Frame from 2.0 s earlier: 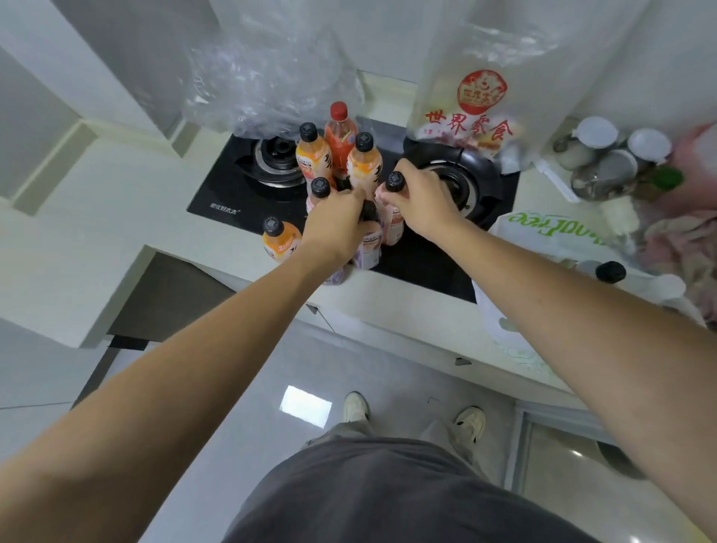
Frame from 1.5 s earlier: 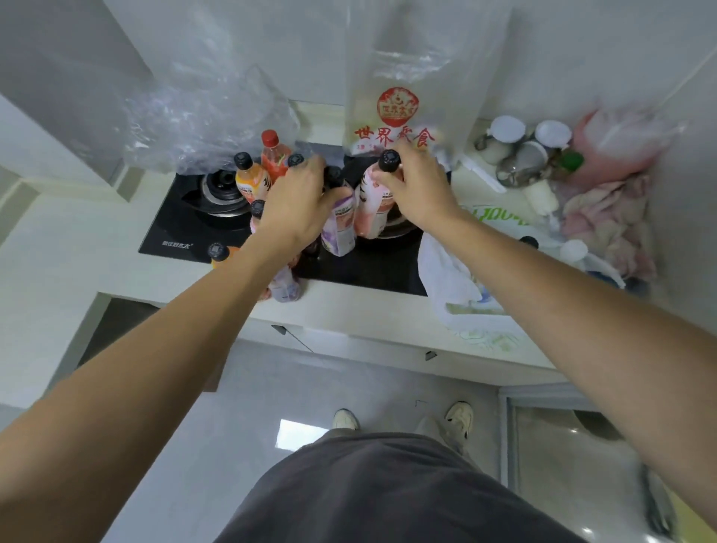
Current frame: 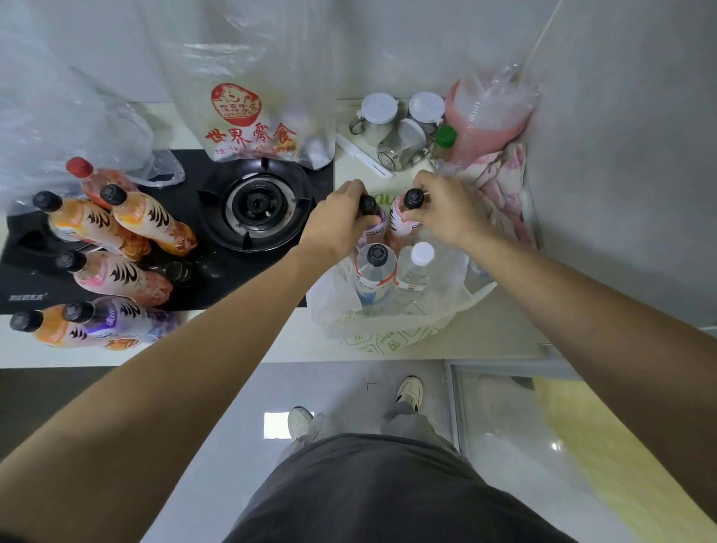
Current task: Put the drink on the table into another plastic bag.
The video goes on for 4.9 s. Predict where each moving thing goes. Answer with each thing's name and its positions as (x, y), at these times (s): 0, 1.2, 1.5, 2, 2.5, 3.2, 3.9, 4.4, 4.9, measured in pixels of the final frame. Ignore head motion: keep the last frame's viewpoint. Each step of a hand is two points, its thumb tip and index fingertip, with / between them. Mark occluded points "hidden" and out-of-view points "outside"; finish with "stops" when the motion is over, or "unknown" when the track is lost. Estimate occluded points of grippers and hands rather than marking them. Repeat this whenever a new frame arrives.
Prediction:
orange drink bottle: (62, 327) (62, 327) (62, 327) (58, 331) outside (205, 321) (370, 320) (382, 317) (375, 316)
pink drink bottle: (115, 277) (115, 277) (115, 277) (116, 269) (112, 242) (287, 276) (423, 276) (416, 291) (407, 295)
left hand: (374, 219)/(359, 206) (133, 273)/(102, 257) (37, 310)/(9, 296) (55, 317)/(41, 310) outside (204, 297)/(170, 301) (386, 312)/(349, 310) (404, 320)/(381, 309) (391, 322)/(373, 310)
right hand: (408, 217)/(418, 201) (161, 259)/(154, 220) (78, 293)/(52, 253) (59, 280)/(66, 265) (24, 245)/(41, 223) (247, 296)/(275, 284) (434, 301)/(455, 294) (422, 311)/(436, 310) (409, 317)/(418, 303)

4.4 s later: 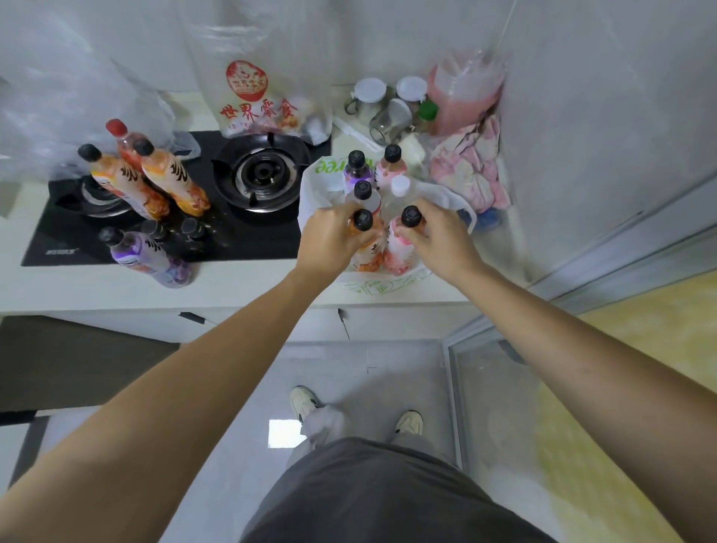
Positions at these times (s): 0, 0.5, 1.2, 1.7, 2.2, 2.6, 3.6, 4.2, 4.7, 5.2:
purple drink bottle: (147, 256) (147, 256) (147, 256) (147, 256) (147, 256) (143, 254) (272, 187) (321, 228) (327, 233) (325, 242)
orange drink bottle: (173, 178) (173, 178) (173, 178) (173, 178) (173, 179) (174, 180) (310, 163) (329, 183) (331, 197) (330, 199)
left hand: (382, 232)/(364, 227) (374, 244)/(359, 236) (314, 214)/(298, 204) (153, 218)/(136, 209) (136, 236)/(123, 222) (130, 234)/(127, 229) (272, 141)/(257, 156) (330, 195)/(309, 213) (336, 212)/(326, 212) (340, 228)/(326, 220)
right hand: (398, 229)/(411, 228) (390, 242)/(398, 231) (350, 208)/(354, 190) (191, 209)/(195, 181) (138, 173)/(151, 144) (126, 161)/(144, 154) (285, 132)/(293, 125) (312, 167)/(324, 164) (324, 191)/(330, 179) (323, 188)/(329, 178)

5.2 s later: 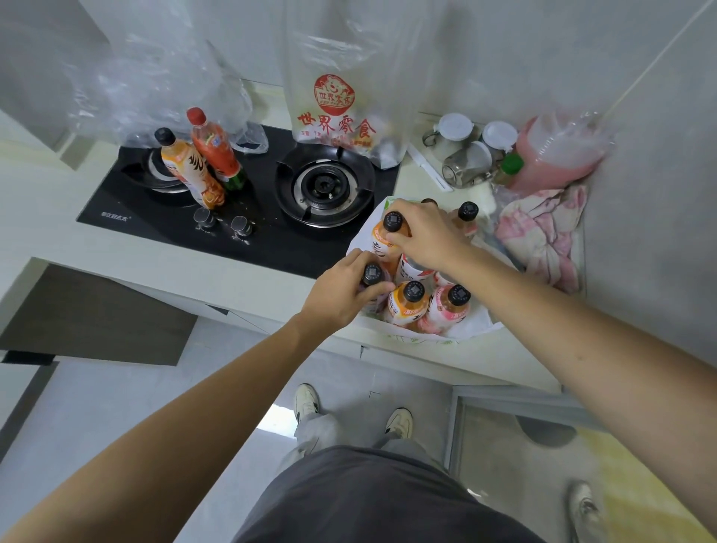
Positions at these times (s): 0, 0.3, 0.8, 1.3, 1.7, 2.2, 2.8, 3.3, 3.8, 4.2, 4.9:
orange drink bottle: (388, 237) (387, 240) (386, 241) (386, 242) (386, 243) (385, 236) (384, 234) (383, 223) stops
left hand: (394, 282)/(380, 266) (393, 282)/(375, 276) (385, 288)/(377, 269) (354, 266)/(363, 263) (353, 280)/(354, 275) (333, 274)/(332, 271) (357, 275)/(364, 260) (336, 252)/(341, 255) (325, 255)/(328, 252) (341, 256)/(340, 242) (357, 271)/(368, 263)
right hand: (386, 233)/(394, 224) (388, 230)/(396, 218) (386, 232)/(394, 221) (384, 237)/(394, 225) (386, 233)/(398, 221) (388, 225)/(395, 214) (384, 223)/(397, 210) (383, 211)/(396, 199) (382, 215)/(394, 205) (387, 227)/(394, 204) (358, 286)/(370, 277)

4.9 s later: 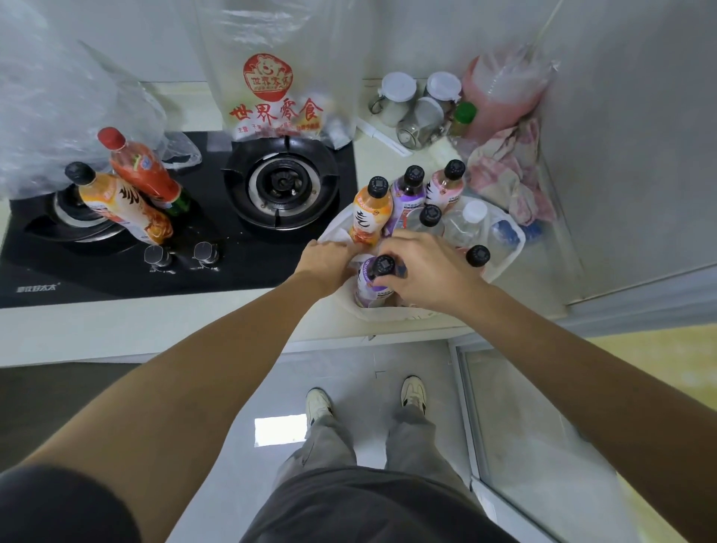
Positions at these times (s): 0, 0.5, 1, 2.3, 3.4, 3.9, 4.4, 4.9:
purple drink bottle: (375, 281) (382, 272) (383, 267) (385, 258) (393, 256) stops
white plastic bag with green print: (417, 252) (416, 254) (414, 255) (414, 254) (414, 252) (406, 249) (421, 243) (428, 236)
left hand: (355, 263)/(362, 251) (349, 282)/(363, 242) (332, 276)/(332, 279) (357, 258)/(340, 280) (373, 222)/(367, 228) (334, 211)/(347, 193) (339, 209)/(348, 174) (340, 195)/(344, 153)
right hand: (378, 279)/(387, 266) (394, 264)/(404, 258) (395, 257)/(407, 254) (396, 244)/(403, 229) (511, 205)/(519, 192) (517, 194)/(506, 202) (564, 184)/(555, 185) (577, 141)/(580, 157)

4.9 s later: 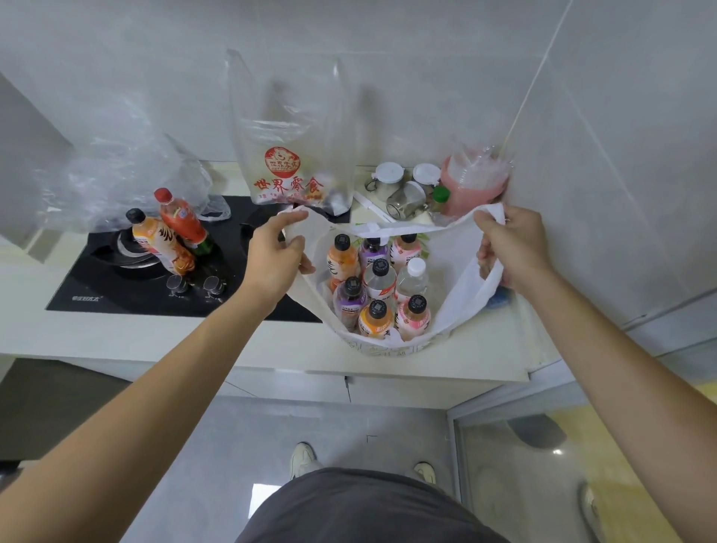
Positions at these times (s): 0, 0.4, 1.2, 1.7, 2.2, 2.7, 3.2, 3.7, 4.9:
orange drink bottle: (161, 243) (161, 243) (161, 243) (158, 241) (142, 190) (291, 148) (415, 220) (439, 215) (431, 254)
red drink bottle with red cap: (184, 222) (184, 222) (184, 222) (180, 219) (189, 180) (354, 166) (464, 241) (467, 253) (442, 295)
white plastic bag with green print: (390, 288) (388, 287) (381, 302) stops
left hand: (293, 240)/(300, 213) (297, 228)/(289, 212) (138, 211)/(122, 201) (152, 218)/(138, 224) (138, 160)/(122, 167) (290, 81)/(264, 105) (435, 163)/(404, 176) (464, 176)/(434, 184) (433, 258)/(426, 247)
right hand: (478, 216)/(478, 228) (433, 209)/(455, 190) (164, 203)/(171, 183) (150, 203)/(169, 196) (161, 151)/(182, 146) (341, 123)/(362, 122) (469, 206)/(486, 208) (473, 223)/(492, 214) (445, 282)/(462, 281)

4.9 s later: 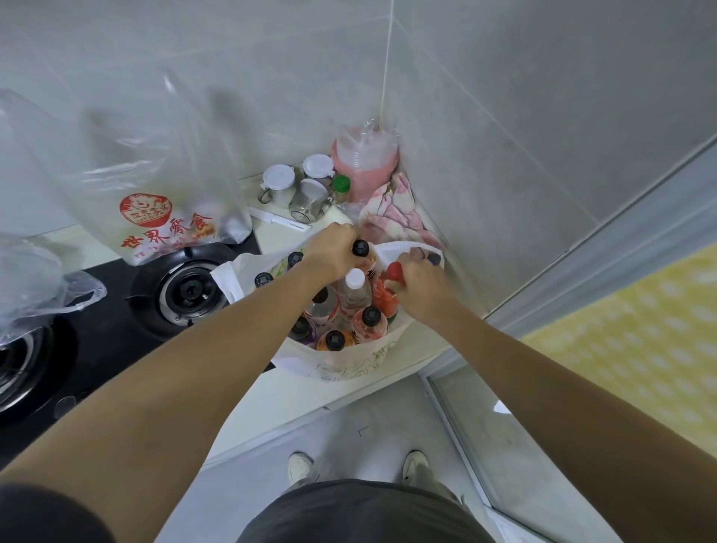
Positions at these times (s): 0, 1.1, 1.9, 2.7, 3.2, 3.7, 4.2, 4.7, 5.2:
red drink bottle with red cap: (388, 291) (388, 288) (388, 289) (396, 296) (415, 316) (415, 316) (415, 316) hidden hidden
white plastic bag with green print: (334, 313) (355, 314) (349, 302) (357, 312) (351, 307) (343, 301) (348, 304) (337, 280) (313, 242)
left hand: (366, 260)/(354, 250) (415, 229)/(416, 228) (407, 226)/(408, 224) (395, 285)/(397, 268) (297, 283)/(224, 283) (360, 320)/(329, 326) (263, 225)/(291, 253) (224, 134)/(256, 162) (206, 70)/(238, 100)
right hand: (387, 280)/(402, 272) (396, 281)/(402, 273) (440, 265)/(447, 267) (465, 238)/(467, 248) (401, 219)/(399, 235) (384, 223)/(378, 243) (385, 198)/(381, 224) (367, 133)/(370, 160) (348, 94)/(348, 119)

